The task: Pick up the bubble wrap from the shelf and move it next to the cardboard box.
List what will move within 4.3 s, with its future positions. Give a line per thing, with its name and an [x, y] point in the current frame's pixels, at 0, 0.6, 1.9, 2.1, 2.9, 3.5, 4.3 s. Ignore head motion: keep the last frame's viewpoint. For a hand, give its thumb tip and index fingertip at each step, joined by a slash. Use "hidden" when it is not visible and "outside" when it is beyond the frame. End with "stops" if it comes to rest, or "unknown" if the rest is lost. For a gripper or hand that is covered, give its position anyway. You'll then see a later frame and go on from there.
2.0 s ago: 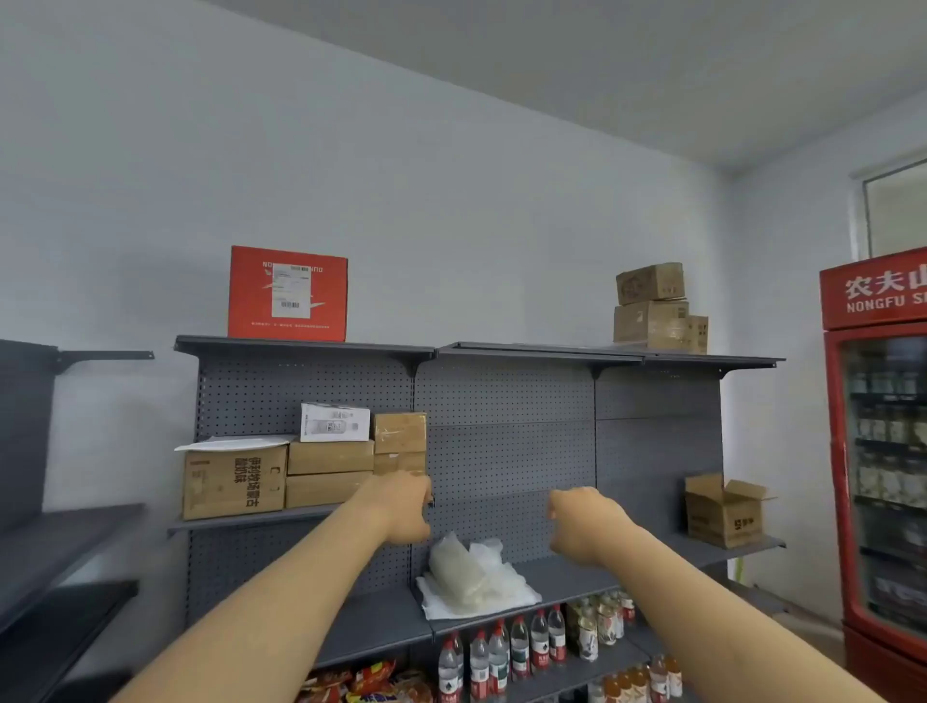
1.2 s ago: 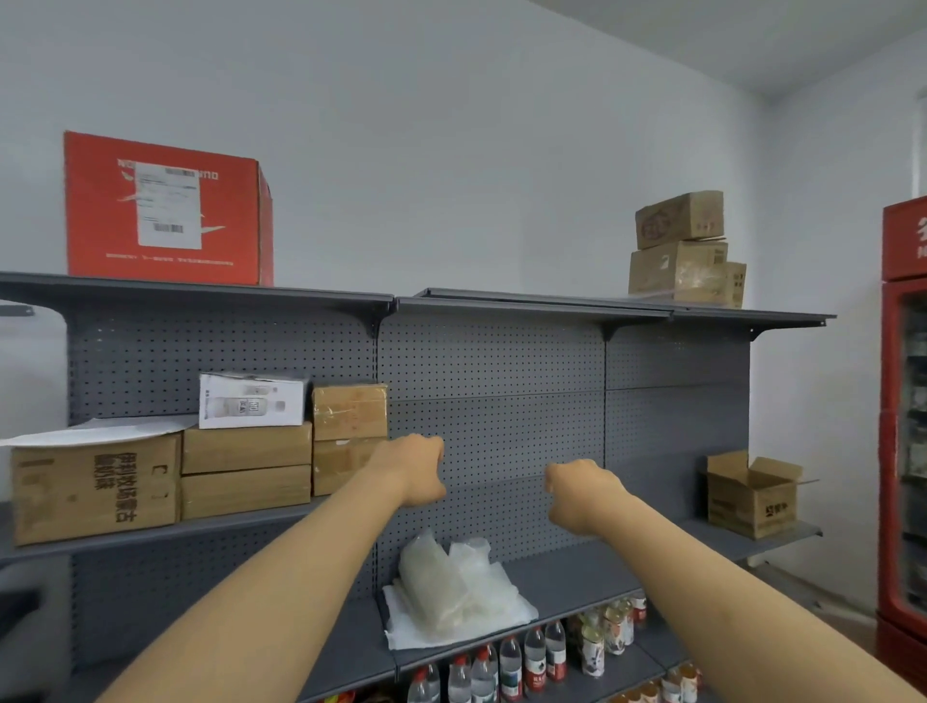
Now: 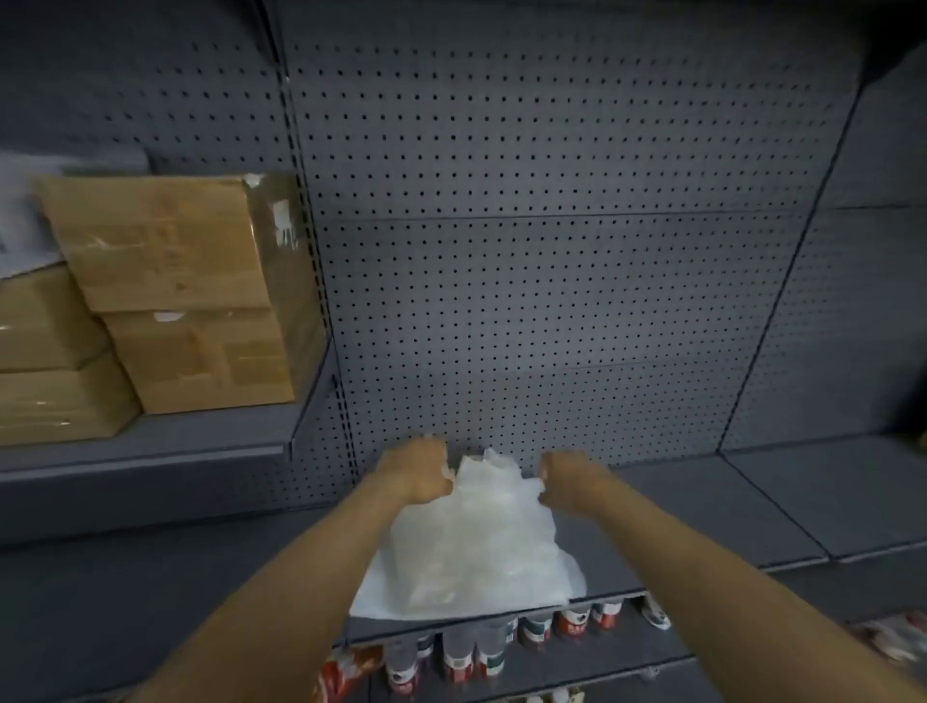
stack of white bubble wrap sheets: [485, 551] [485, 551] [479, 544] [496, 536] [669, 535] outside outside
long folded yellowish bubble wrap: [430, 548] [430, 548] [434, 521] [452, 517] [623, 489] outside outside
left hand: [449, 482]/[444, 453] [409, 496]/[403, 491] [419, 505]/[396, 520] [439, 505]/[409, 508] [609, 482]/[585, 463] [907, 536]/[851, 502] outside
right hand: [546, 489]/[545, 472] [511, 505]/[534, 501] [509, 519]/[534, 519] [525, 514]/[545, 503] [700, 516]/[740, 519] outside outside

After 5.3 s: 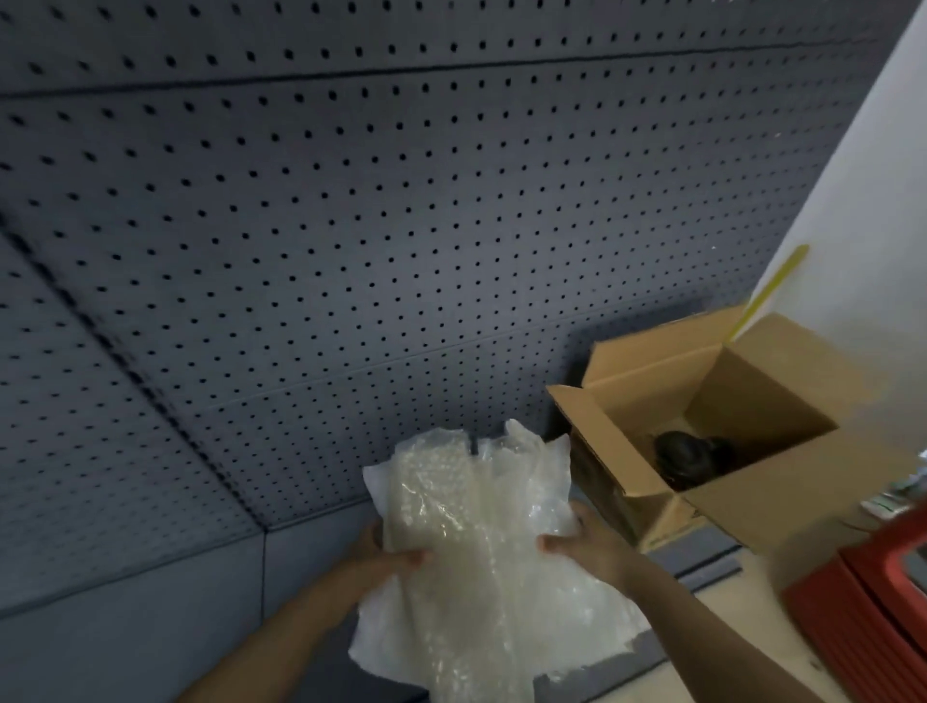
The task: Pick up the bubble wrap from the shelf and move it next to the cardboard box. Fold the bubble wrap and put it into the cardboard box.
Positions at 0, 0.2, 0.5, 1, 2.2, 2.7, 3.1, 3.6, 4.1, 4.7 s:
long folded yellowish bubble wrap: [456, 565] [460, 567] [451, 574] [431, 577] [459, 378] [730, 320] [729, 372] [716, 444] [733, 446] [738, 449]
clear whitish bubble wrap piece: hidden hidden [539, 500] [579, 436] stops
left hand: [437, 558]/[411, 528] [444, 550]/[415, 535] [440, 557]/[387, 547] [422, 576]/[373, 567] [460, 407]/[453, 377] [658, 344]/[634, 319] [693, 371]/[693, 339] [734, 433]/[710, 391] [738, 440]/[731, 410] [744, 447]/[730, 417]
right hand: [534, 537]/[550, 508] [529, 525]/[538, 494] [534, 517]/[554, 471] [518, 526]/[518, 520] [496, 415]/[478, 388] [794, 338]/[776, 295] [778, 371]/[745, 344] [752, 423]/[703, 406] [691, 427]/[676, 437] [678, 417]/[696, 418]

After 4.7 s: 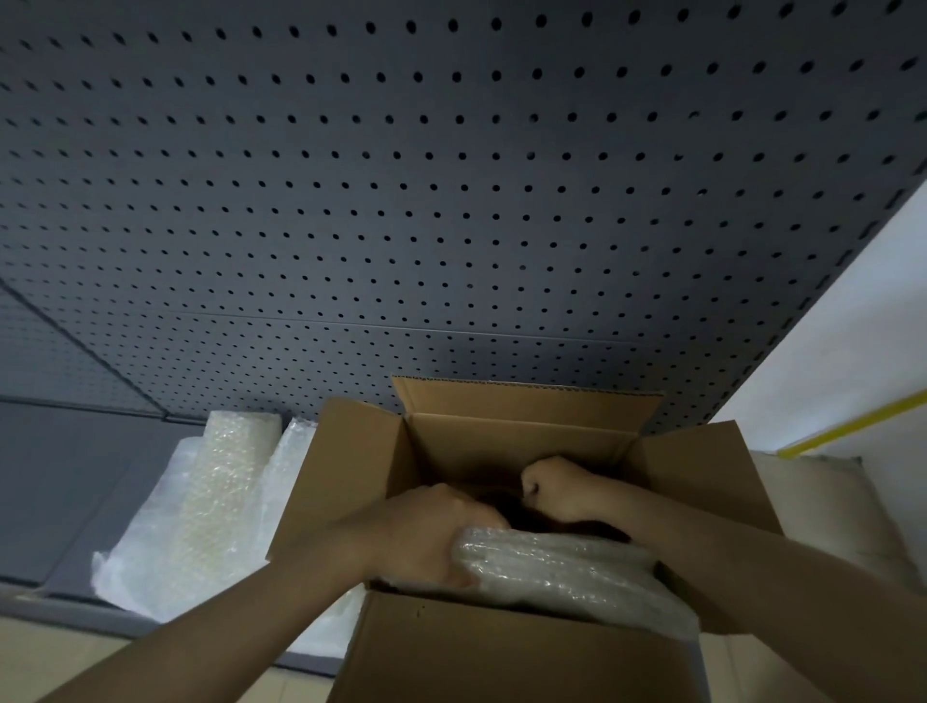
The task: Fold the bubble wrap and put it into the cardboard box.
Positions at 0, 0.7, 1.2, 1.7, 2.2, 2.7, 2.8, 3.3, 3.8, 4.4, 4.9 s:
long folded yellowish bubble wrap: [547, 575] [551, 582] [511, 587] [495, 571] stops
narrow yellowish bubble wrap: [222, 493] [222, 493] [222, 493] [222, 493] [222, 493] [222, 493] [222, 493] [222, 493] [222, 493] [210, 502] [98, 465]
left hand: [485, 583]/[516, 535] [493, 579]/[516, 555] [478, 568]/[501, 572] [408, 512]/[436, 466] [124, 483]/[163, 440] [61, 510]/[105, 465] [60, 511]/[105, 468] [46, 511]/[95, 477] [39, 531]/[86, 498] [35, 542]/[88, 500] [47, 437]/[64, 454]
right hand: [528, 497]/[534, 509] [524, 506]/[526, 498] [545, 579]/[523, 580] [515, 558]/[491, 504] [241, 514]/[248, 477] [166, 509]/[180, 476] [176, 520]/[177, 499] [209, 500]/[183, 493] [207, 494]/[195, 487] [231, 500]/[206, 497] [163, 446]/[99, 449]

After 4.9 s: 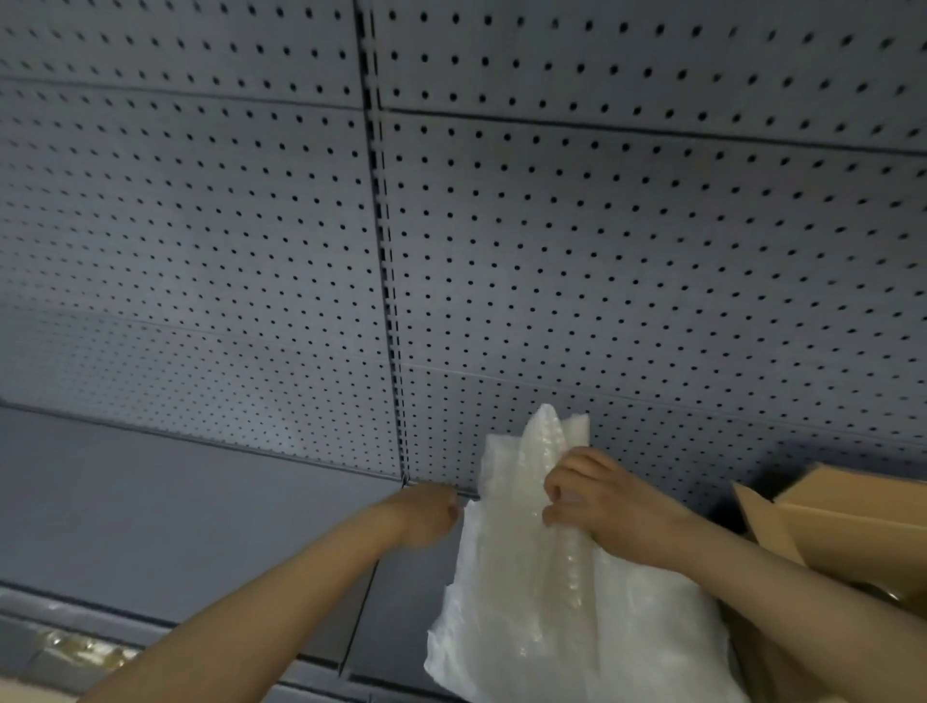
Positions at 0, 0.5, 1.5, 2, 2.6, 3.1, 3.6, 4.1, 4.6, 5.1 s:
narrow yellowish bubble wrap: [539, 536] [540, 551] [561, 508] [674, 486] outside outside outside outside outside outside
left hand: [459, 501]/[451, 520] [516, 506]/[519, 509] [526, 507]/[563, 475] [616, 475]/[653, 455] outside outside [900, 547]/[910, 525] [897, 546]/[902, 516] [888, 549]/[890, 522] [865, 553]/[867, 525]
right hand: [597, 522]/[547, 520] [596, 558]/[559, 550] [580, 535]/[568, 471] [688, 505]/[678, 453] outside outside outside [916, 619]/[887, 576] outside/[879, 583] outside/[886, 599]

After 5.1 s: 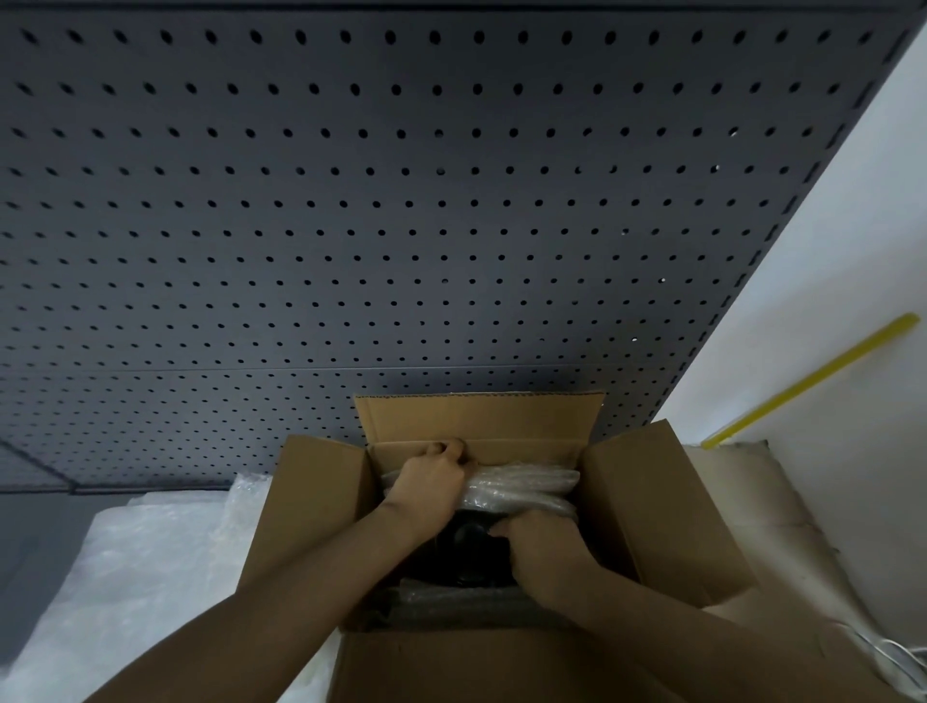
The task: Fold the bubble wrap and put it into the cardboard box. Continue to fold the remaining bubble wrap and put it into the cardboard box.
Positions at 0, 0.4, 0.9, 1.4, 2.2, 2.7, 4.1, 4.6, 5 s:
narrow yellowish bubble wrap: [510, 488] [475, 489] [471, 494] [476, 494] [480, 509] [495, 508] stops
clear whitish bubble wrap piece: [243, 519] [243, 519] [243, 519] [243, 519] [243, 519] hidden [245, 556] [180, 556] [30, 561]
left hand: [455, 484]/[475, 453] [425, 489]/[461, 446] [437, 484]/[454, 468] [433, 494]/[442, 493] [412, 498]/[430, 484] [267, 460]/[293, 445] [202, 589]/[214, 524] [139, 546]/[161, 525] outside/[39, 544]
right hand: [509, 543]/[486, 522] [519, 498]/[483, 469] [509, 491]/[487, 461] [520, 486]/[511, 492] [538, 491]/[530, 500] [462, 479]/[443, 478] [236, 605]/[248, 575] [219, 561]/[240, 530] [23, 561]/[54, 531]

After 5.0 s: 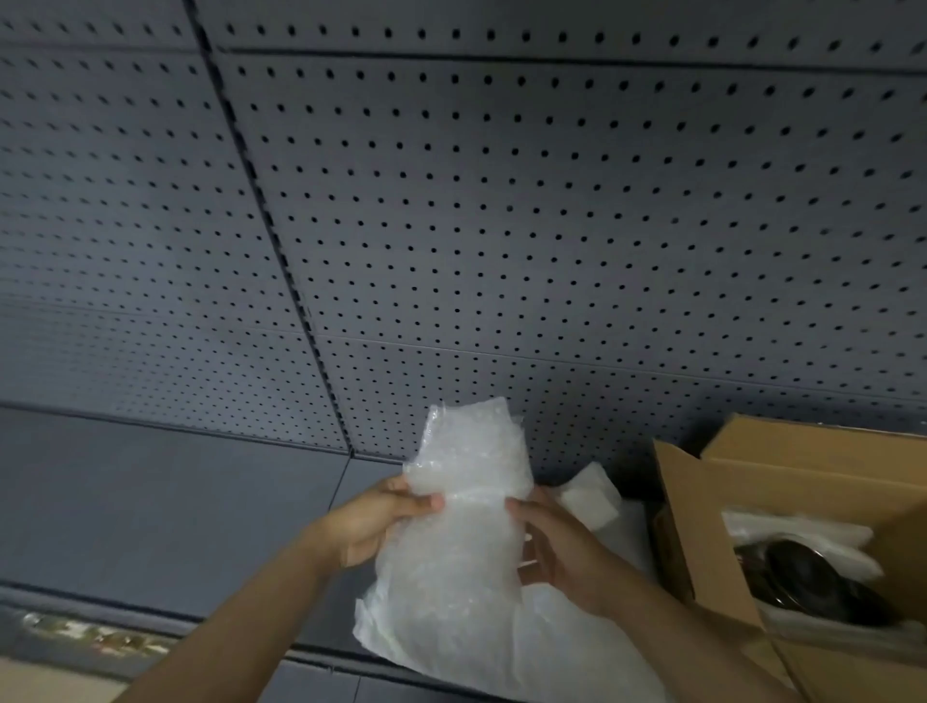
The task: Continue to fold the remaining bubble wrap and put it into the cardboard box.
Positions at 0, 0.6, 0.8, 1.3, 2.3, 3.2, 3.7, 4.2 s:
clear whitish bubble wrap piece: [463, 507] [486, 526] [511, 515] [630, 475] [806, 559] [746, 557] [741, 567] [738, 573]
left hand: [454, 511]/[462, 494] [459, 475]/[451, 490] [484, 539]/[460, 489] [596, 487]/[577, 373] [769, 510]/[765, 474] [732, 475]/[726, 467] [698, 482]/[699, 453] [698, 491]/[692, 464]
right hand: [497, 506]/[485, 484] [553, 499]/[525, 505] [528, 487]/[539, 489] [657, 494]/[663, 452] [824, 527]/[816, 529] [718, 513]/[707, 543] [726, 535]/[711, 539] [726, 553]/[713, 550]

